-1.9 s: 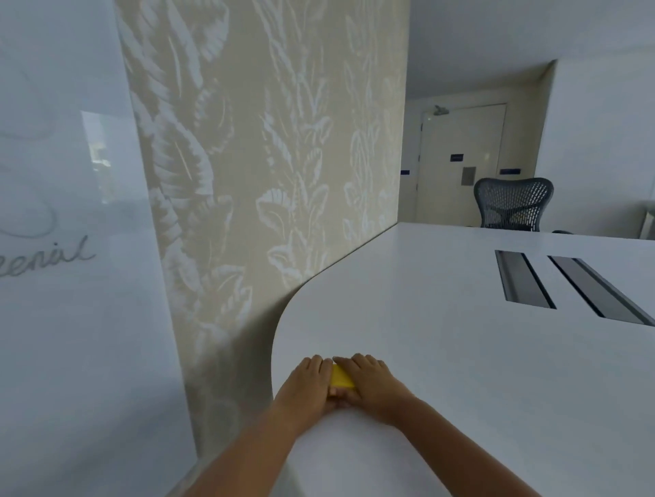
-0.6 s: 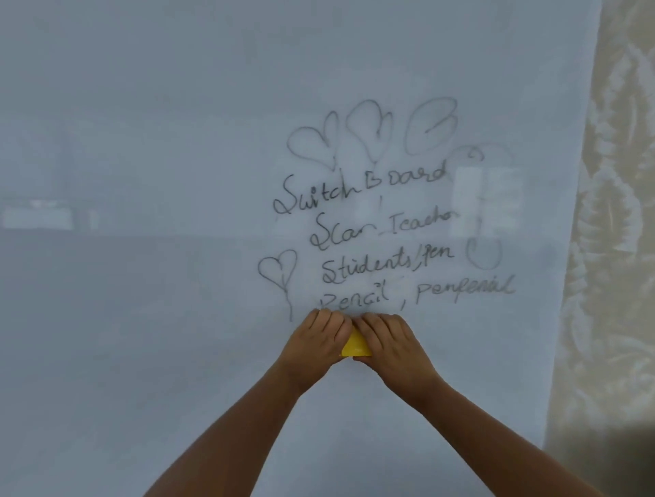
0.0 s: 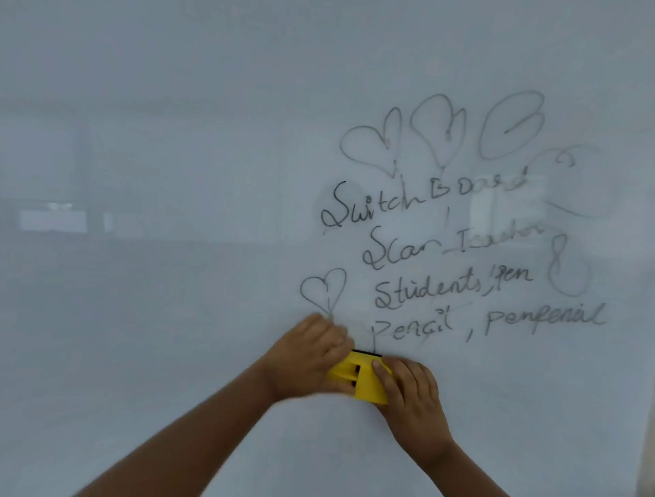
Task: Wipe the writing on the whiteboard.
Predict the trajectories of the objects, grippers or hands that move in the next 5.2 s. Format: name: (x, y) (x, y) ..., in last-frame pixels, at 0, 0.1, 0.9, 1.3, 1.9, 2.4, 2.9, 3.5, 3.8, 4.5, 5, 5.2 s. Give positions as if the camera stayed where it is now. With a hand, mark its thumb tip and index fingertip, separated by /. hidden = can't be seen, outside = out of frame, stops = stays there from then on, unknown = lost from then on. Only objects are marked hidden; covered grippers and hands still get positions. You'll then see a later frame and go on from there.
yellow whiteboard eraser: (360, 376) (359, 375) (344, 334) (302, 315) (337, 291) (353, 242) (372, 228) (405, 153) (355, 191) (406, 157) (419, 152) (452, 127)
left hand: (361, 373)/(348, 333) (340, 303)/(333, 279) (286, 197)/(293, 164) (287, 199)/(294, 165) (284, 201)/(294, 167) (283, 203)/(295, 170) (267, 206)/(292, 171) stops
right hand: (376, 385)/(378, 356) (370, 383)/(380, 357) (332, 338)/(345, 307) (289, 325)/(301, 293) (321, 297)/(339, 266) (334, 248)/(356, 216) (354, 241)/(374, 204) (384, 164)/(416, 125) (341, 206)/(356, 168) (387, 173)/(415, 133) (400, 169)/(427, 132) (430, 136)/(469, 96)

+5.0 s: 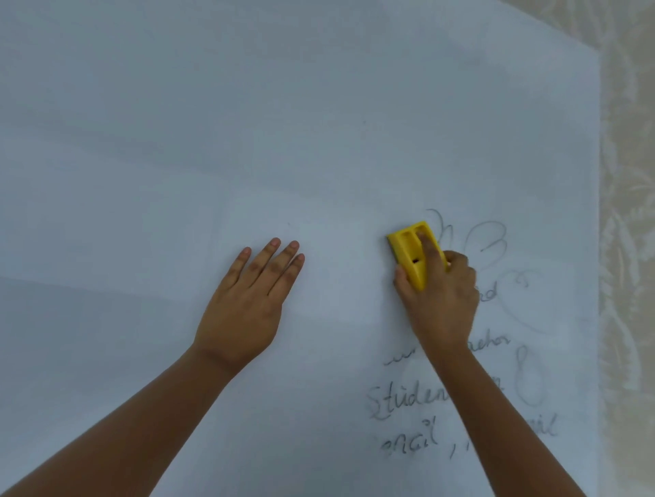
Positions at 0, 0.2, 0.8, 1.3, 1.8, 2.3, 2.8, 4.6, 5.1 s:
yellow whiteboard eraser: (420, 256) (448, 239) (438, 222) (432, 235) (415, 309) (441, 352) (447, 407) hidden hidden
right hand: (398, 268)/(425, 239) (426, 242)/(460, 216) (417, 230)/(448, 204) (413, 245)/(439, 216) (397, 319)/(417, 285) (412, 357)/(441, 328) (415, 408)/(437, 375) unknown

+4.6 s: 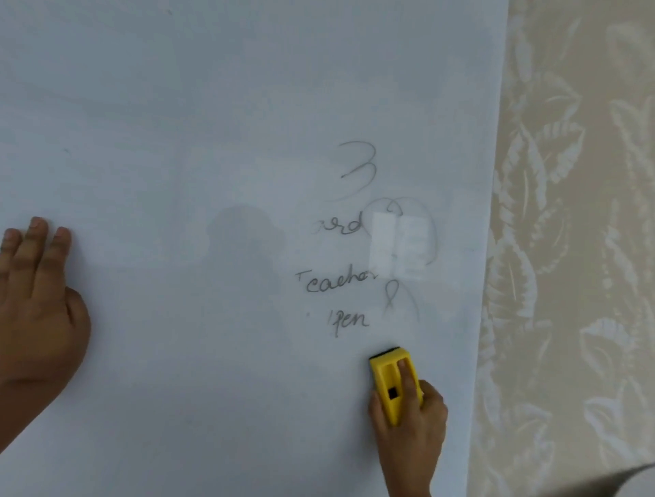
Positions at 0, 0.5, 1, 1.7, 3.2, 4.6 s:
yellow whiteboard eraser: hidden hidden (327, 325) (400, 283) (330, 229) (395, 171)

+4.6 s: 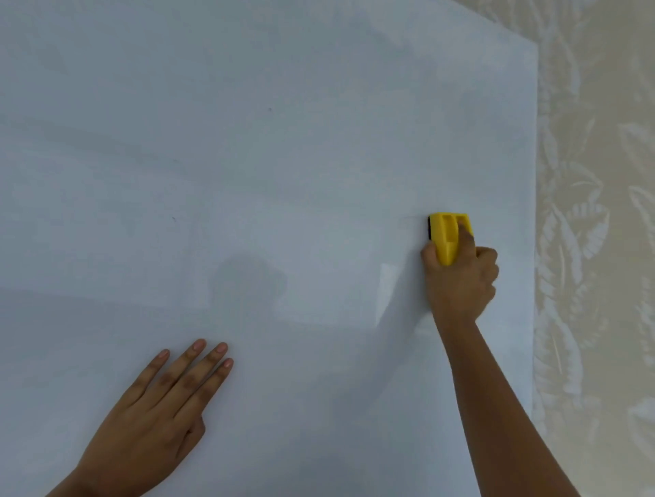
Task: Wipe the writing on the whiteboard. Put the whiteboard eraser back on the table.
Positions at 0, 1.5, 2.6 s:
yellow whiteboard eraser: (451, 245) outside outside
left hand: (196, 397)/(228, 350) outside/(396, 478) outside
right hand: (432, 242)/(469, 221) outside/(410, 476) outside

